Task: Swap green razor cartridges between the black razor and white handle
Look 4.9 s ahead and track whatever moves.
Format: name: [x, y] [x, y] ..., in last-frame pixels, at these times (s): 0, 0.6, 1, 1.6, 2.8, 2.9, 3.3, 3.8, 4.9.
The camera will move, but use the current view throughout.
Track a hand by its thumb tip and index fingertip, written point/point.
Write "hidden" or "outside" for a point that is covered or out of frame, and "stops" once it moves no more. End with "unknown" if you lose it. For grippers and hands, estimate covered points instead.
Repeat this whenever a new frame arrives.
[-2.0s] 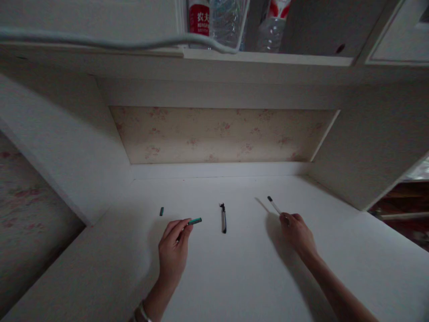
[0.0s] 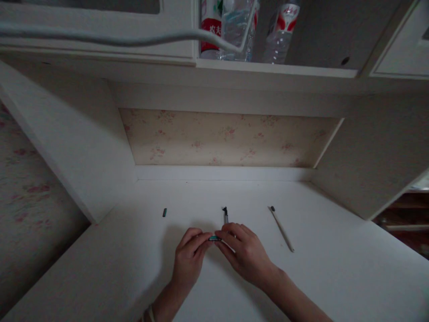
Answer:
green razor cartridge: [214, 239] [264, 221] [291, 223] stops
green razor cartridge: [164, 212] [164, 212] [164, 212] [164, 212] [164, 212] [164, 211] [193, 211] [202, 223] [207, 231]
black razor handle: [226, 219] [226, 219] [226, 219] [226, 219] [232, 221] [227, 222] [218, 238] [218, 241] [217, 248]
left hand: [210, 240]/[213, 237] [212, 240]/[212, 229] [211, 239]/[211, 228] [211, 239]/[213, 232] [166, 217]/[169, 208] [168, 216]/[169, 207] [188, 212]/[192, 208] [195, 225]/[198, 221] [203, 240]/[205, 223]
right hand: [220, 243]/[215, 236] [267, 224]/[263, 223] [294, 223]/[291, 225] [296, 223]/[293, 221] [231, 221]/[228, 222] [227, 222]/[224, 225] [210, 237]/[208, 225] [218, 230]/[213, 241] [216, 240]/[215, 258]

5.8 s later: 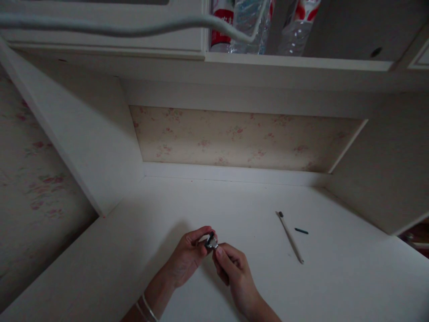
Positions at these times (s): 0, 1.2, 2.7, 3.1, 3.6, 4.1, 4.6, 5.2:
green razor cartridge: [209, 240] [209, 237] [210, 246] [210, 238] [210, 235] [209, 230] stops
black razor handle: [220, 258] [220, 255] [222, 264] [224, 260] [225, 258] [220, 247] [219, 255] [217, 256]
left hand: [204, 250]/[211, 230] [203, 244]/[209, 225] [209, 258]/[215, 248] [210, 246]/[215, 237] [208, 240]/[212, 230] [209, 234]/[210, 225] [209, 233]/[211, 232] [211, 237]/[212, 232]
right hand: [217, 248]/[215, 267] [217, 246]/[215, 263] [218, 249]/[214, 266] [221, 238]/[212, 257] [218, 244]/[215, 259] [219, 237]/[211, 241] [216, 239]/[208, 245] [212, 243]/[205, 248]

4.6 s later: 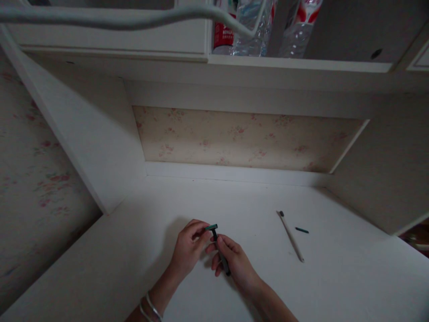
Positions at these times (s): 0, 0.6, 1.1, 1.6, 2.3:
green razor cartridge: [212, 227] [212, 229] [212, 230] [211, 230] [264, 206]
black razor handle: [221, 251] [219, 253] [217, 256] [215, 254] [271, 221]
right hand: [218, 236]/[210, 242] [214, 240]/[207, 245] [213, 242]/[205, 250] [208, 248]/[204, 244] [270, 221]/[269, 219]

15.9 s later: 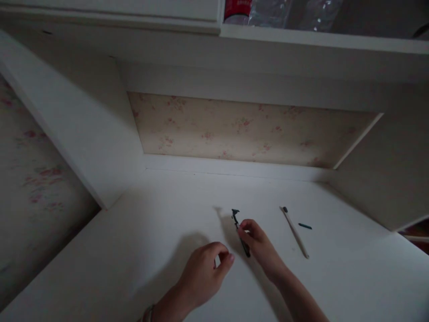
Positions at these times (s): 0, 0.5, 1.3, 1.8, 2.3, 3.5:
white handle with dark head: [295, 232] [295, 232] [288, 230] [197, 223] [172, 218] [173, 219]
green razor cartridge: [235, 211] [222, 215] [177, 192] [167, 199] [163, 198] [160, 197]
black razor handle: [241, 233] [223, 239] [172, 212] [163, 218] [159, 215] [158, 213]
left hand: [231, 254]/[231, 262] [226, 256]/[226, 265] [169, 222]/[169, 226] [162, 224]/[164, 215] [162, 224]/[166, 216] [155, 223]/[159, 212]
right hand: [240, 227]/[242, 228] [224, 238]/[230, 239] [290, 237]/[283, 228] [203, 226]/[196, 229] [174, 220]/[175, 220] [304, 225]/[304, 225]

